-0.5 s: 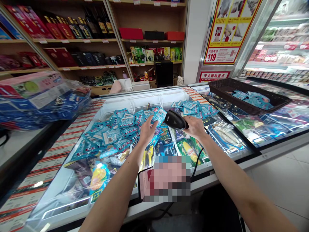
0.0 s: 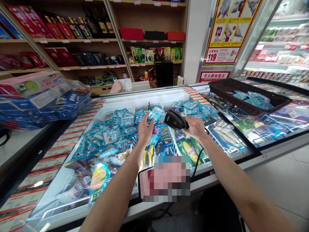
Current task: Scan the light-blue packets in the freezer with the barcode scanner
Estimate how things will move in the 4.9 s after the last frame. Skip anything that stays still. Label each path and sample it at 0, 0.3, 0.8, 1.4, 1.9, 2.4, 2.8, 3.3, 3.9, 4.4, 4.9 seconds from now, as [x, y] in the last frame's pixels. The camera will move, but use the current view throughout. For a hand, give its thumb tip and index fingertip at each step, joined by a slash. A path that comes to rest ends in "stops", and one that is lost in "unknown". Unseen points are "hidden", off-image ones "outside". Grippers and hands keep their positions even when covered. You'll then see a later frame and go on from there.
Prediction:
black barcode scanner: [176, 120] [176, 120] [175, 121] [174, 121] [176, 119] [179, 116] [179, 116] [177, 119] [179, 120] [200, 108] [221, 103]
bunch of light-blue packets: [188, 108] [188, 108] [188, 108] [188, 108] [188, 108] [188, 108] [188, 108] [188, 108] [188, 108] [188, 108] [196, 107]
left hand: [155, 120]/[151, 114] [156, 120]/[153, 115] [156, 120]/[153, 115] [156, 121]/[154, 115] [157, 121]/[152, 115] [153, 119]/[150, 114] [159, 120]/[157, 111] [159, 125]/[162, 118] [144, 128]/[148, 121] [146, 126]/[146, 120] [192, 115]/[187, 102]
right hand: [183, 125]/[181, 120] [183, 126]/[181, 120] [182, 126]/[181, 120] [181, 126]/[181, 121] [183, 125]/[182, 120] [184, 122]/[185, 117] [185, 122]/[185, 117] [185, 124]/[183, 119] [188, 126]/[186, 120] [202, 117]/[205, 114] [220, 108]/[221, 110]

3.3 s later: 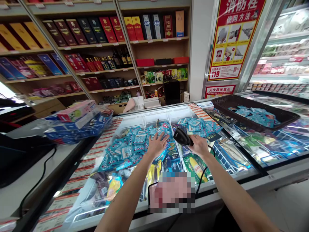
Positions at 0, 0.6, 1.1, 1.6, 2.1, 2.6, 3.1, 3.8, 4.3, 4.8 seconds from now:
black barcode scanner: [182, 137] [184, 139] [201, 129] [221, 123] [223, 119] [214, 124] [208, 129] [206, 132] [207, 132] [189, 135]
light-blue packet: hidden hidden hidden hidden hidden hidden hidden [191, 144] [185, 136] [162, 136]
bunch of light-blue packets: [193, 126] [193, 126] [193, 126] [199, 126] [200, 129] [200, 140] [198, 145] [198, 157] stops
left hand: [167, 142]/[170, 136] [155, 145]/[159, 139] [156, 143]/[157, 137] [196, 133]/[191, 121] [203, 127]/[199, 120] [197, 139]/[192, 128] [199, 161]/[202, 146] [199, 152]/[197, 147] [193, 138]/[190, 138] [165, 138]/[161, 135]
right hand: [189, 142]/[187, 137] [191, 144]/[190, 139] [203, 137]/[206, 133] [220, 129]/[222, 129] [221, 124]/[220, 126] [214, 129]/[213, 131] [207, 135]/[208, 136] [205, 138]/[205, 141] [206, 137]/[205, 141] [192, 143]/[195, 139]

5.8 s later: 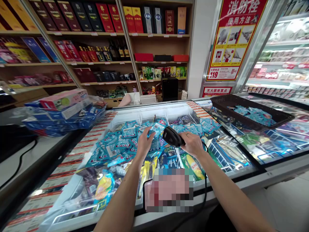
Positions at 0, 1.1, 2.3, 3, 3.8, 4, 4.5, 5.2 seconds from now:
black barcode scanner: [173, 137] [172, 138] [183, 129] [185, 128] [184, 129] [183, 130] [181, 132] [179, 136]
light-blue packet: hidden hidden hidden hidden [173, 141] [172, 141] [165, 135] [163, 133]
left hand: [155, 133]/[153, 128] [156, 133]/[156, 126] [158, 139]/[161, 136] [176, 151]/[181, 145] [169, 144]/[166, 139] [171, 144]/[167, 137] [162, 138]/[159, 133] [160, 136]/[157, 132]
right hand: [181, 141]/[178, 136] [180, 142]/[178, 137] [188, 136]/[190, 132] [189, 135]/[191, 132] [189, 136]/[191, 132] [188, 136]/[191, 133] [186, 138]/[188, 135] [186, 141]/[184, 136]

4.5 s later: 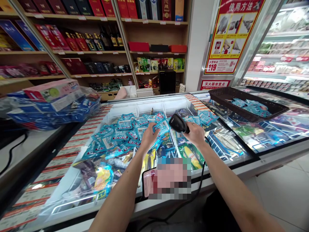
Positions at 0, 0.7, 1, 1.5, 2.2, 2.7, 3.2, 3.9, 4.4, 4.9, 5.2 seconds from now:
black barcode scanner: [179, 124] [176, 127] [175, 128] [174, 128] [174, 128] [173, 128] [177, 126] [185, 121] [189, 119] stops
light-blue packet: [163, 127] [160, 125] [160, 125] [159, 125] [159, 125] [159, 126] [158, 122] hidden hidden hidden hidden
left hand: [160, 129]/[156, 125] [157, 128]/[154, 124] [158, 128]/[155, 124] [158, 128]/[156, 125] [158, 128]/[156, 124] [158, 128]/[156, 124] [155, 127]/[152, 123] [158, 131]/[159, 130] [167, 134]/[170, 130] [171, 124]/[168, 119] [175, 123]/[168, 118]
right hand: [184, 130]/[185, 126] [183, 132]/[182, 127] [183, 133]/[181, 128] [182, 133]/[180, 128] [182, 133]/[179, 127] [182, 133]/[179, 128] [185, 132]/[183, 127] [191, 127]/[192, 123] [196, 125]/[196, 121] stops

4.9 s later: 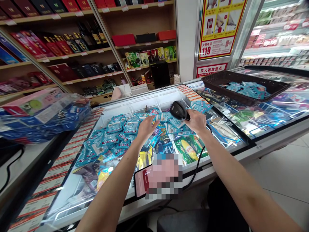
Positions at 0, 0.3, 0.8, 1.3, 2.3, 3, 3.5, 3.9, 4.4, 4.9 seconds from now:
black barcode scanner: [179, 111] [177, 112] [177, 114] [174, 118] [165, 128] [165, 128] [168, 124] [169, 124] [173, 118] [175, 116]
light-blue packet: hidden [162, 118] [159, 119] [144, 126] [148, 124] [149, 124] [143, 125] hidden hidden hidden
left hand: [159, 121]/[157, 117] [165, 120]/[158, 115] [160, 122]/[157, 118] [141, 122]/[138, 118] [146, 128]/[146, 119] [146, 128]/[146, 118] [142, 128]/[139, 118] [152, 132]/[153, 127] [142, 131]/[146, 124] [152, 131]/[158, 123]
right hand: [185, 118]/[186, 113] [184, 119]/[185, 115] [183, 120]/[184, 116] [182, 123]/[180, 118] [175, 131]/[172, 127] [174, 131]/[172, 127] [177, 128]/[174, 123] [178, 128]/[175, 123] [180, 124]/[180, 119] [182, 122]/[182, 118]

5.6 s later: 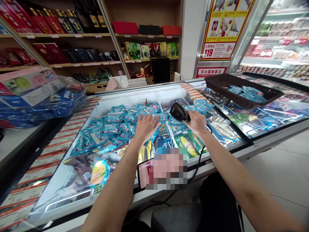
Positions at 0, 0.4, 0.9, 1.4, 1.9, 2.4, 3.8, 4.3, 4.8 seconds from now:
black barcode scanner: [179, 112] [179, 113] [178, 114] [175, 118] [174, 119] [175, 117] [185, 109] [184, 109] [180, 113]
light-blue packet: hidden hidden hidden hidden hidden hidden [172, 120] [172, 120] [161, 116]
left hand: [161, 123]/[160, 117] [164, 125]/[158, 117] [161, 122]/[154, 111] [158, 121]/[155, 111] [158, 121]/[156, 111] [157, 121]/[154, 111] [168, 128]/[171, 125] [167, 127]/[165, 119] [160, 121]/[156, 113]
right hand: [186, 119]/[186, 114] [186, 118]/[186, 114] [186, 119]/[184, 115] [183, 122]/[181, 117] [183, 122]/[179, 118] [184, 121]/[181, 117] [190, 115]/[192, 111] [189, 116]/[191, 113] [187, 118]/[188, 115]

